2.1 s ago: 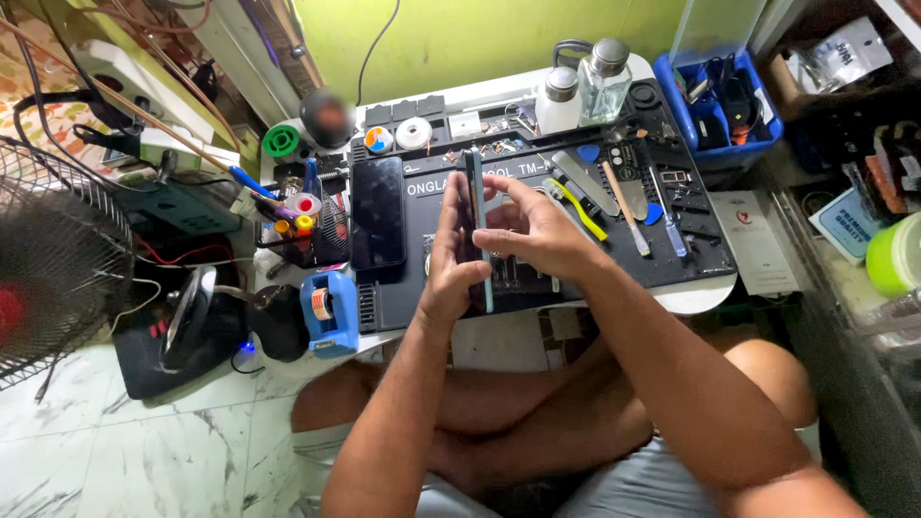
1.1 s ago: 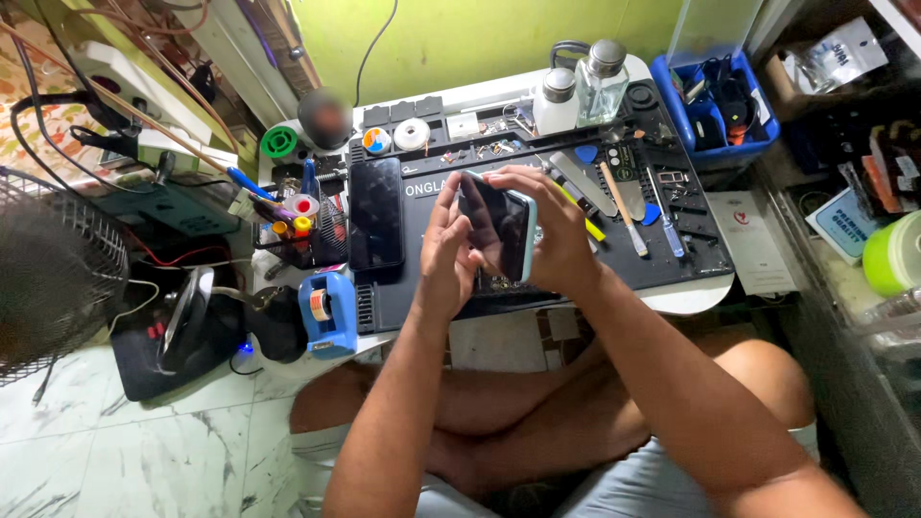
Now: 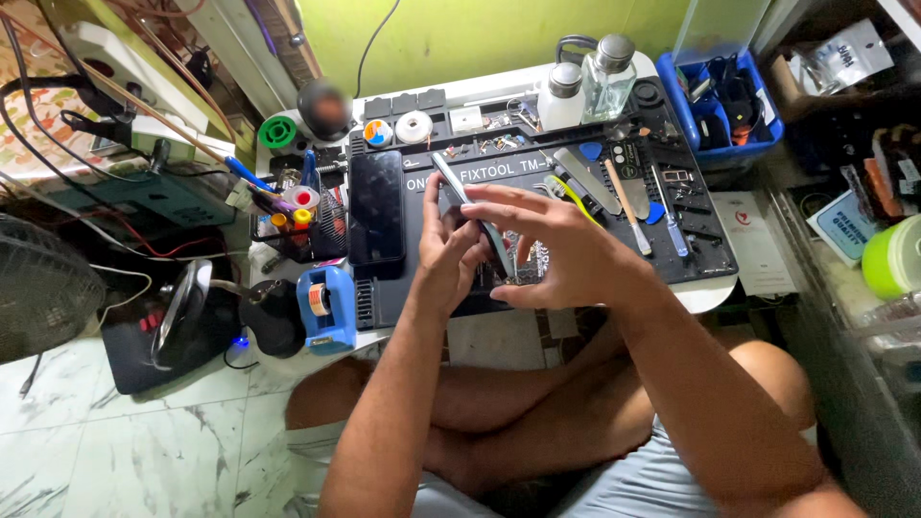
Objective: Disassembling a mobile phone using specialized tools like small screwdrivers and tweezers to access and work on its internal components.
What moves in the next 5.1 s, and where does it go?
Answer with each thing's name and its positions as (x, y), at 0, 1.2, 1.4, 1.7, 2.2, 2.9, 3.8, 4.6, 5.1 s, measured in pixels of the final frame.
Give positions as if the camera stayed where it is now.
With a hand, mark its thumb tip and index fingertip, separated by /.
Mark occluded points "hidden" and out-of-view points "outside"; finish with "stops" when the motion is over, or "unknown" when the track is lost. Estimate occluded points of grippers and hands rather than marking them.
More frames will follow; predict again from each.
phone body with exposed battery: (472, 219) (459, 213) (459, 214) (460, 215) (458, 215) (453, 223) (454, 246) (453, 262) (422, 251)
light blue phone back cover: (475, 216) (462, 206) (461, 206) (464, 208) (462, 208) (481, 206) (529, 136) (381, 202) (370, 212)
left hand: (473, 224)/(437, 179) (486, 229)/(411, 184) (491, 231)/(411, 182) (497, 238)/(411, 180) (498, 244)/(411, 181) (496, 249)/(416, 178) (464, 259)/(488, 204) (485, 306)/(475, 202) (412, 256)/(463, 188)
right hand: (495, 294)/(462, 209) (522, 253)/(492, 240) (521, 256)/(494, 243) (523, 260)/(498, 243) (509, 260)/(494, 230) (507, 249)/(502, 219) (549, 176)/(563, 139) (437, 208)/(439, 192) (466, 236)/(455, 217)

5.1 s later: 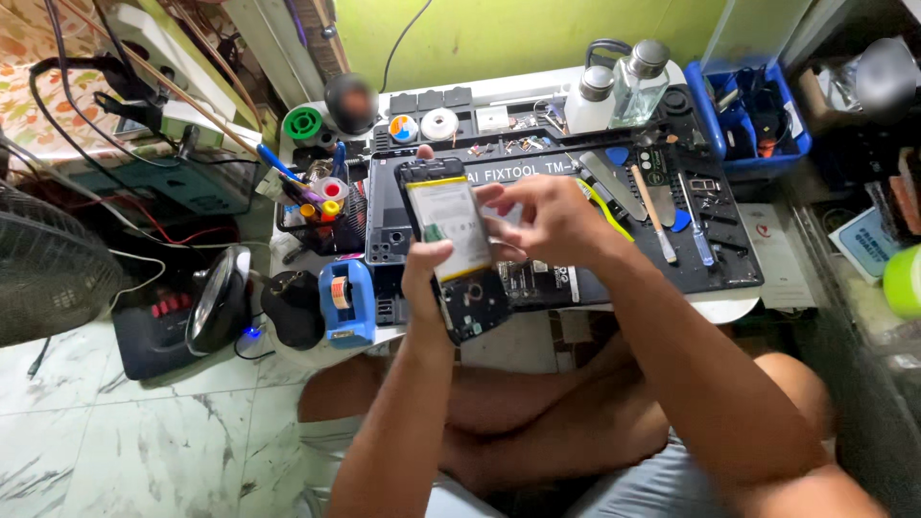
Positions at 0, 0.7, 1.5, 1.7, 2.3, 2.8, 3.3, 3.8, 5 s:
phone body with exposed battery: (453, 248) (479, 262) (510, 258) (518, 258) (520, 258) (525, 252) (536, 250) stops
black precision screwdriver: hidden hidden hidden (601, 191) (590, 181) (602, 171) (615, 160) (611, 167) (560, 235)
left hand: (446, 252)/(497, 186) (462, 202)/(527, 216) (501, 319)/(488, 231) (499, 303)/(489, 231) (510, 303)/(497, 229) (521, 295)/(506, 226) (534, 293)/(517, 224) (544, 285)/(535, 228) (537, 269)/(535, 221)
right hand: (493, 235)/(484, 215) (515, 301)/(498, 186) (539, 273)/(540, 215) (633, 182)/(628, 171) (617, 204)/(609, 201) (621, 190)/(617, 183) (609, 148)/(615, 153) (613, 148)/(613, 150) (551, 278)/(550, 236)

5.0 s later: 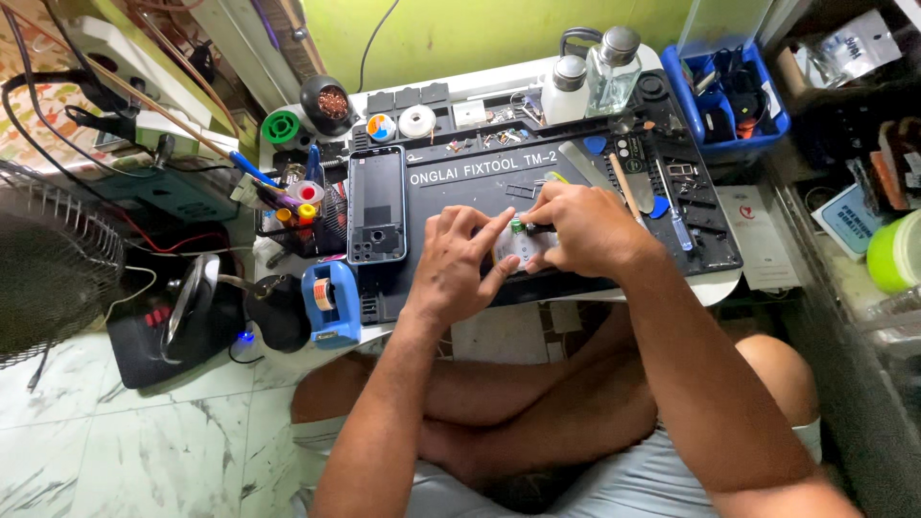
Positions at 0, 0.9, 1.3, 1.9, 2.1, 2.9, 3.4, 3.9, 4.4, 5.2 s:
black precision screwdriver: (538, 227) (550, 226) (554, 226) (556, 226) (556, 226) (555, 226) (546, 224) (550, 226) (554, 227) (558, 208)
left hand: (516, 262)/(512, 215) (514, 260)/(514, 221) (512, 259)/(514, 219) (510, 258)/(515, 223) (507, 258)/(517, 223) (522, 269)/(518, 219) (516, 265)/(518, 224) (515, 265)/(515, 225) (512, 263)/(513, 224) (468, 243)/(482, 202)
right hand: (531, 270)/(530, 228) (539, 261)/(555, 244) (549, 260)/(554, 242) (553, 257)/(544, 236) (552, 256)/(543, 233) (551, 257)/(544, 238) (532, 265)/(531, 223) (539, 261)/(534, 223) (544, 264)/(536, 228) (541, 231)/(534, 207)

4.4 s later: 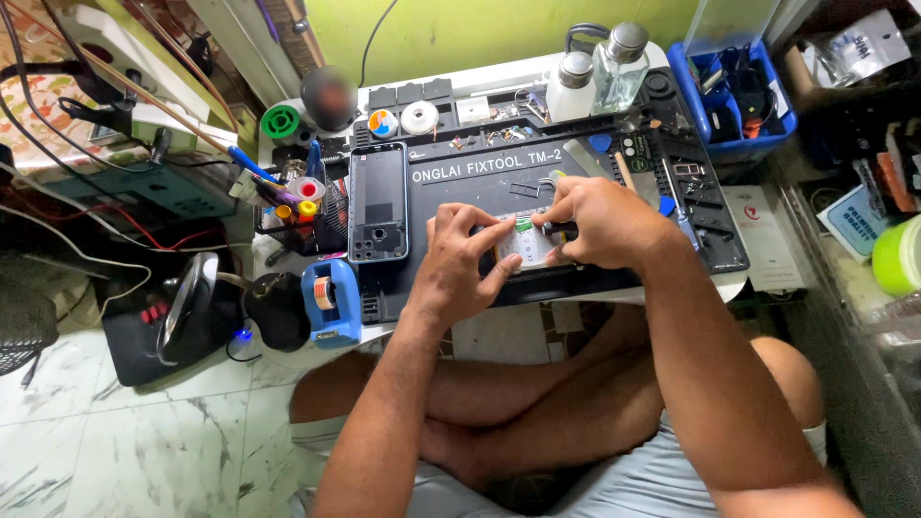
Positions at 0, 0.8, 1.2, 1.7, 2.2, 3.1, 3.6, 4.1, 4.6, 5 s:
phone body with exposed battery: (522, 245) (517, 244) (514, 245) (502, 247) stops
black precision screwdriver: (558, 226) (563, 206) (542, 178) (498, 182) (484, 185) (492, 184) (508, 189) (491, 222) (473, 232) (486, 240)
left hand: (516, 262)/(517, 222) (472, 242)/(485, 200) (445, 241)/(464, 195) (463, 241)/(474, 223) (462, 239)/(473, 216) (472, 228)/(471, 221) (475, 230)/(475, 222) (464, 225)/(461, 220) (469, 208)/(473, 199) (490, 219)/(491, 209)
right hand: (548, 263)/(540, 226) (546, 230)/(538, 205) (535, 161)/(521, 177) (480, 193)/(489, 185) (476, 212)/(468, 181) (480, 209)/(482, 146) (486, 207)/(506, 169) (480, 223)/(477, 221) (484, 204)/(488, 223) (498, 197)/(493, 171)

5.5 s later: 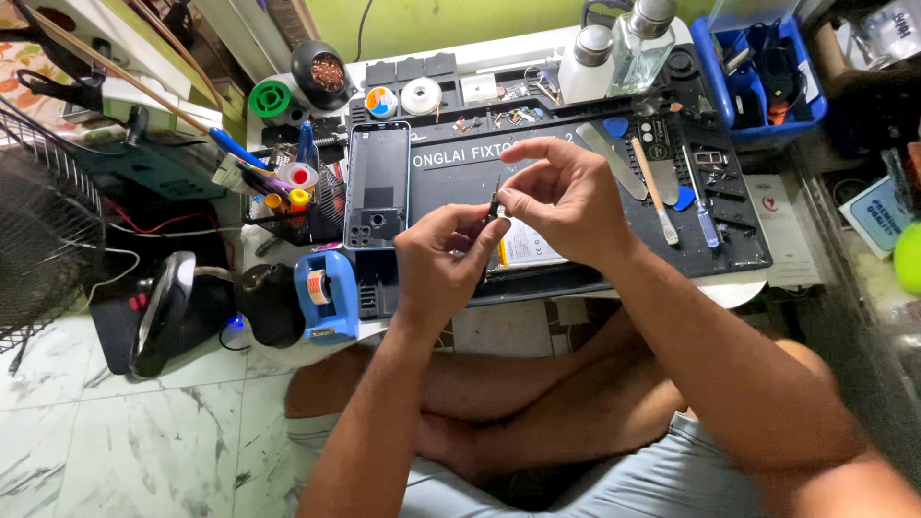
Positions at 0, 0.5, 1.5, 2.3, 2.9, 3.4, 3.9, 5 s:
black precision screwdriver: (488, 233) (493, 237) (489, 236) (490, 235) (481, 242) (485, 249) (485, 249) (481, 257)
left hand: (500, 222)/(490, 203) (498, 220)/(497, 207) (493, 218)/(496, 204) (485, 206)/(503, 197) (478, 209)/(493, 195) (485, 210)/(497, 201) (488, 215)/(499, 201) (492, 217)/(504, 213)
right hand: (506, 196)/(501, 156) (509, 196)/(505, 147) (496, 196)/(498, 197) (523, 168)/(512, 178) (501, 199)/(491, 185) (506, 203)/(491, 188) (505, 203)/(500, 180) (500, 199)/(475, 195)

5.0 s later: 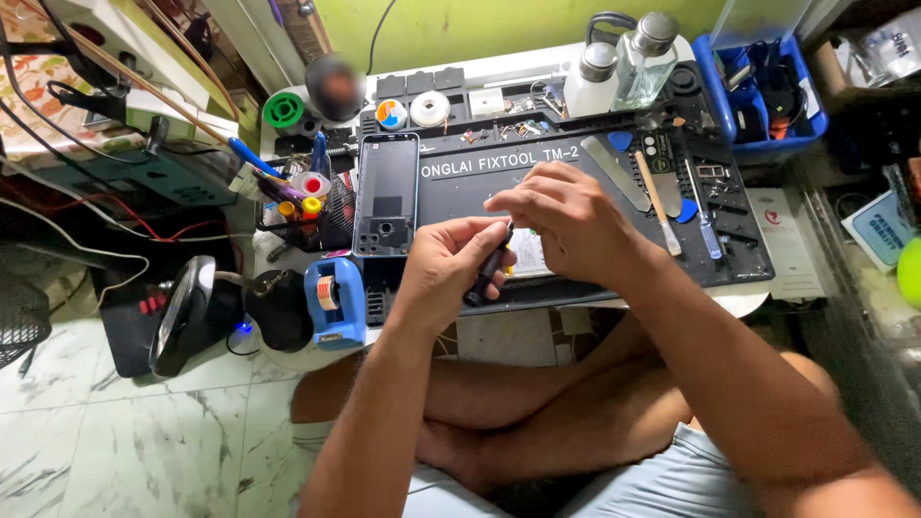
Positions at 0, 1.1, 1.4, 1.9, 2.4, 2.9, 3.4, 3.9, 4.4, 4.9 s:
black precision screwdriver: (489, 265) (495, 267) (488, 263) (474, 236) (469, 222) (469, 227) (470, 231) (466, 237) (462, 232) (460, 230)
left hand: (501, 226)/(512, 222) (515, 239)/(517, 222) (509, 237)/(514, 223) (464, 215)/(495, 206) (500, 222)/(496, 202) (497, 227)/(496, 215) (496, 230)/(495, 225) (497, 236)/(494, 228) (492, 230)/(489, 220) (485, 224)/(485, 216)
right hand: (510, 209)/(485, 204) (517, 206)/(498, 208) (510, 234)/(497, 208) (507, 205)/(510, 209) (511, 193)/(514, 205) (506, 201)/(511, 212) (522, 192)/(514, 202) (535, 192)/(531, 173) (530, 180)/(521, 182) (526, 182)/(513, 179)

